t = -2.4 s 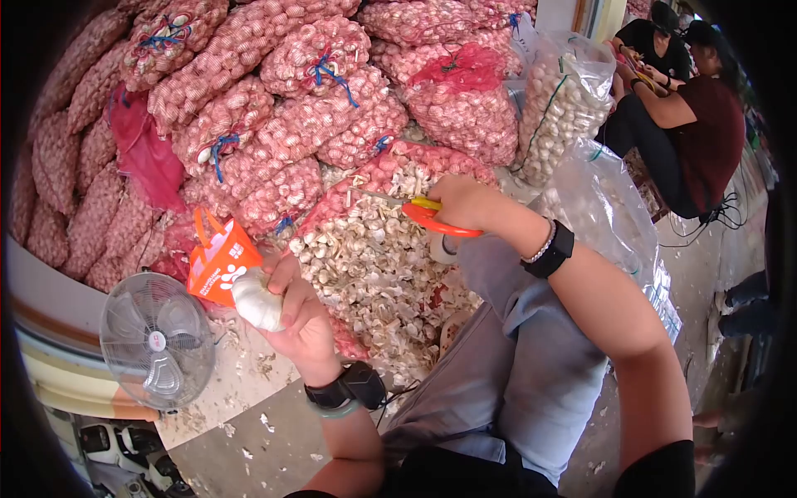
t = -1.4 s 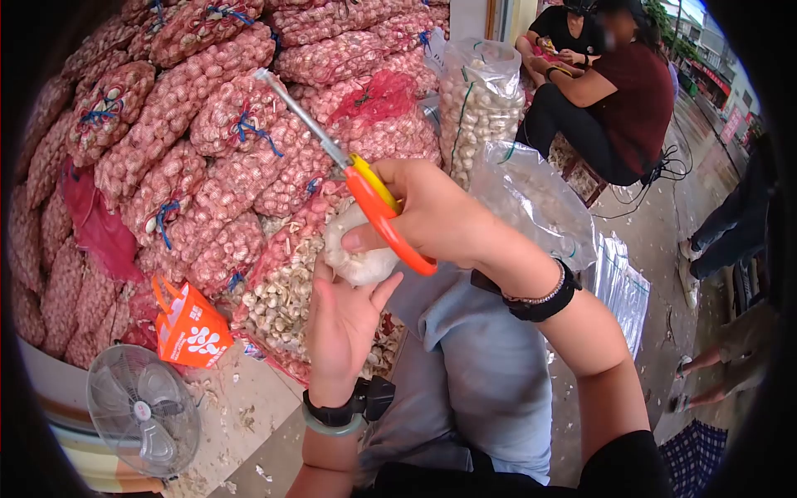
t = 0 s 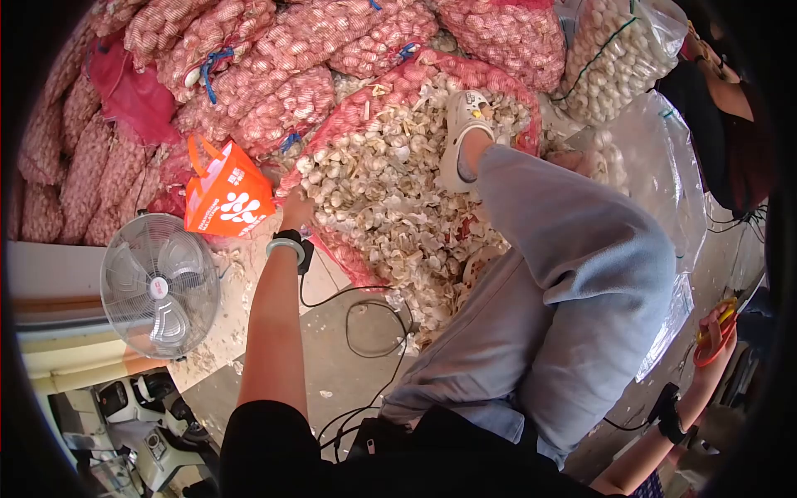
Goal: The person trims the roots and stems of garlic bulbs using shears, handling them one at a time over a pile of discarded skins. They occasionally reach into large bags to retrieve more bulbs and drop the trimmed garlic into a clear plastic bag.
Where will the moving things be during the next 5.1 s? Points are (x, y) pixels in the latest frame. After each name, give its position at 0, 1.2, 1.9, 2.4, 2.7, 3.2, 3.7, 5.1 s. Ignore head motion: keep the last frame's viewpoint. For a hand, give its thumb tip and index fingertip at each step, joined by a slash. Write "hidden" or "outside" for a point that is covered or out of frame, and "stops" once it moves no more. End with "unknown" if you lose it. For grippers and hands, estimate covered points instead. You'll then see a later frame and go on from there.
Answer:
shears with orange and yellow handles: (726, 317) (715, 296) (711, 299) (709, 307) (713, 312) (726, 207) (435, 156) (411, 224)
small white garlic bulb: hidden hidden hidden hidden hidden (328, 132) (325, 180) (326, 207)
left hand: (311, 199)/(303, 188) (345, 176)/(338, 151) (345, 174)/(336, 159) (346, 177)/(339, 169) (334, 163)/(331, 168) (301, 127)/(310, 132) (305, 174)/(309, 145) (325, 209)/(301, 178)
right hand: (715, 316)/(718, 308) (702, 302)/(703, 293) (695, 301)/(698, 294) (692, 309)/(695, 301) (699, 315)/(703, 306) (694, 255)/(713, 178) (423, 220)/(470, 151) (400, 265)/(450, 232)

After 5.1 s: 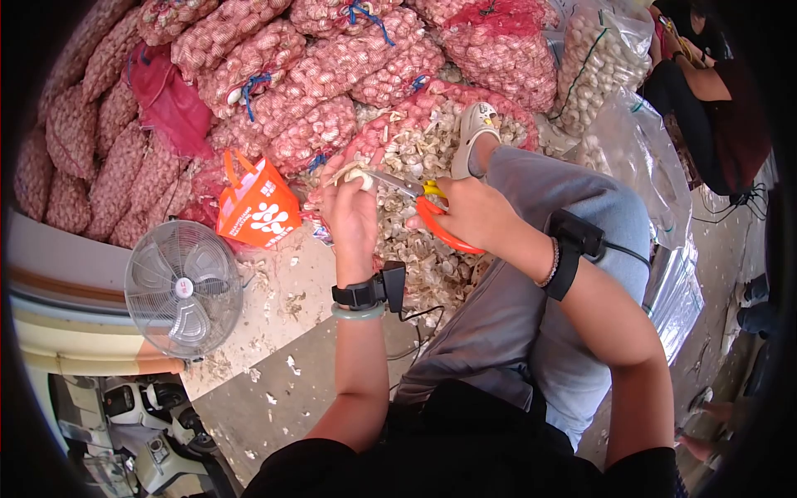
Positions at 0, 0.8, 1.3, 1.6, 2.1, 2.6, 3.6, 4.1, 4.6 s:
shears with orange and yellow handles: (421, 193) (434, 179) (439, 183) (437, 187) (431, 195) (431, 188) (431, 183) (424, 195) (427, 183)
small white garlic bulb: (359, 179) (362, 171) (372, 165) (370, 169) (360, 171) (356, 169) (365, 172) (359, 175) (355, 174)
left hand: (358, 181)/(341, 159) (355, 173)/(361, 166) (366, 175)/(362, 163) (366, 176)/(360, 162) (355, 178)/(352, 162) (354, 176)/(345, 155) (350, 180)/(354, 160) (348, 183)/(349, 165) (344, 182)/(345, 164)
right hand: (414, 221)/(452, 202) (425, 215)/(463, 171) (427, 226)/(467, 168) (426, 229)/(464, 176) (422, 234)/(461, 196) (422, 233)/(461, 184) (423, 223)/(460, 173) (417, 228)/(458, 214) (423, 224)/(455, 170)

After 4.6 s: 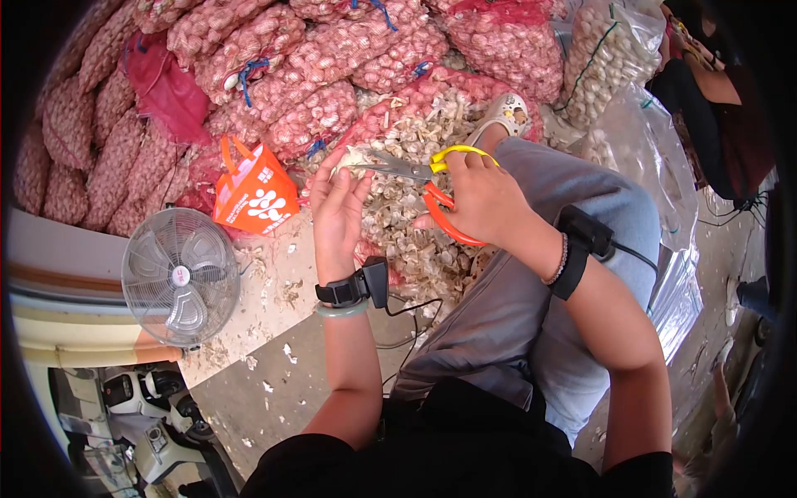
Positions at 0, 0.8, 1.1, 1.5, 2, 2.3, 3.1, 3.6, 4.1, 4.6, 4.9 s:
shears with orange and yellow handles: (427, 173) (422, 185) (419, 185) (421, 189) (424, 185) (424, 175) (421, 175) (419, 185) stops
small white garlic bulb: (352, 162) (343, 172) (344, 173) (347, 166) (348, 165) (344, 164) (343, 159) (346, 178) stops
left hand: (340, 170)/(342, 152) (329, 176)/(335, 159) (328, 176)/(338, 157) (329, 174)/(338, 161) (329, 165)/(345, 159) (325, 165)/(340, 161) (323, 162)/(341, 153) (329, 164)/(356, 157) stops
right hand: (422, 216)/(458, 160) (413, 234)/(452, 191) (413, 235)/(450, 190) (412, 233)/(450, 206) (416, 230)/(459, 195) (416, 221)/(458, 169) (414, 226)/(455, 167) (420, 231)/(448, 169) (419, 218)/(447, 165) (430, 204)/(448, 164) (429, 205)/(449, 167)

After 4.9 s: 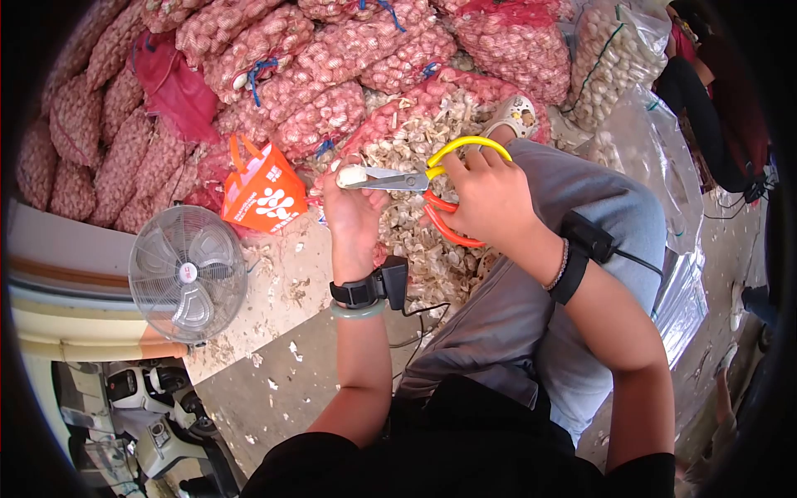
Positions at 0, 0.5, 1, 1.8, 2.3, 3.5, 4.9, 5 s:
shears with orange and yellow handles: (423, 182) (417, 189) (430, 160) (436, 168) (434, 166) (429, 173) (425, 175) (424, 180)
small white garlic bulb: (351, 177) (345, 177) (352, 160) (357, 160) (353, 156) (362, 158) (354, 177) (354, 178)
left hand: (339, 166)/(358, 159) (332, 169)/(350, 157) (332, 163)/(347, 154) (351, 166)/(351, 147) (334, 159)/(352, 151) (339, 162)/(359, 157) (326, 163)/(355, 157) (323, 165)/(353, 162)
right hand: (436, 204)/(456, 168) (435, 204)/(451, 174) (425, 200)/(459, 151) (426, 203)/(466, 181) (432, 207)/(464, 154) (424, 216)/(458, 167) (427, 222)/(453, 163) (430, 219)/(449, 162)

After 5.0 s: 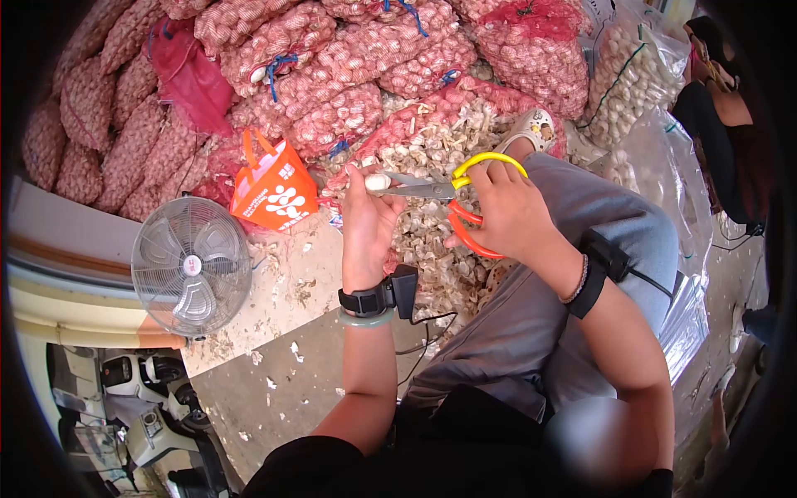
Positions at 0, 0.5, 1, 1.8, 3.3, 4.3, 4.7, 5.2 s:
shears with orange and yellow handles: (450, 190) (447, 199) (455, 190) (443, 200) (445, 171) (676, 101) (705, 145) (724, 207)
left hand: (345, 167)/(376, 166) (355, 167)/(377, 177) (358, 169)/(375, 178) (360, 173)/(378, 175) (418, 177)/(440, 176) (412, 192)/(427, 208) (379, 217)/(389, 229) (377, 220)/(377, 225)
right hand: (453, 230)/(476, 174) (450, 238)/(477, 191) (455, 219)/(488, 198) (448, 231)/(473, 192) (453, 202)/(472, 174) (673, 160)/(677, 133) (696, 164)/(701, 163) (714, 218)/(713, 213)

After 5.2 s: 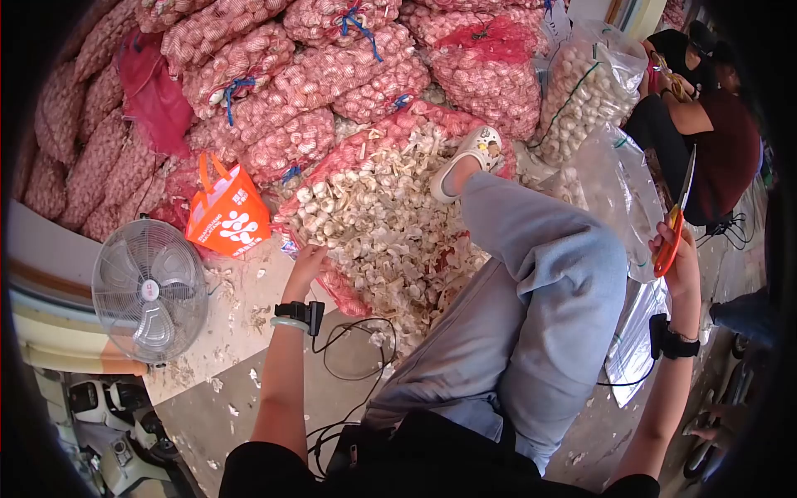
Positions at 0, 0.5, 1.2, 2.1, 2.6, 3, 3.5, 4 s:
shears with orange and yellow handles: (677, 214) (673, 356) (672, 354) (668, 376) (700, 411) (717, 430) (709, 423) (709, 389)
garlic bulb with brownish skin: hidden hidden hidden hidden (271, 279) (254, 298) (226, 329) (128, 289)
left hand: (326, 246)/(326, 251) (316, 226)/(308, 215) (318, 210)/(317, 198) (300, 227)/(298, 219) (266, 267)/(271, 268) (250, 288)/(253, 286) (223, 317)/(225, 316) (118, 277)/(125, 275)
right hand: (667, 226)/(665, 220) (668, 357)/(668, 354) (663, 358)/(666, 351) (660, 375)/(663, 374) (691, 411)/(696, 403) (705, 426)/(715, 417) (704, 417)/(711, 408) (700, 389)/(705, 376)

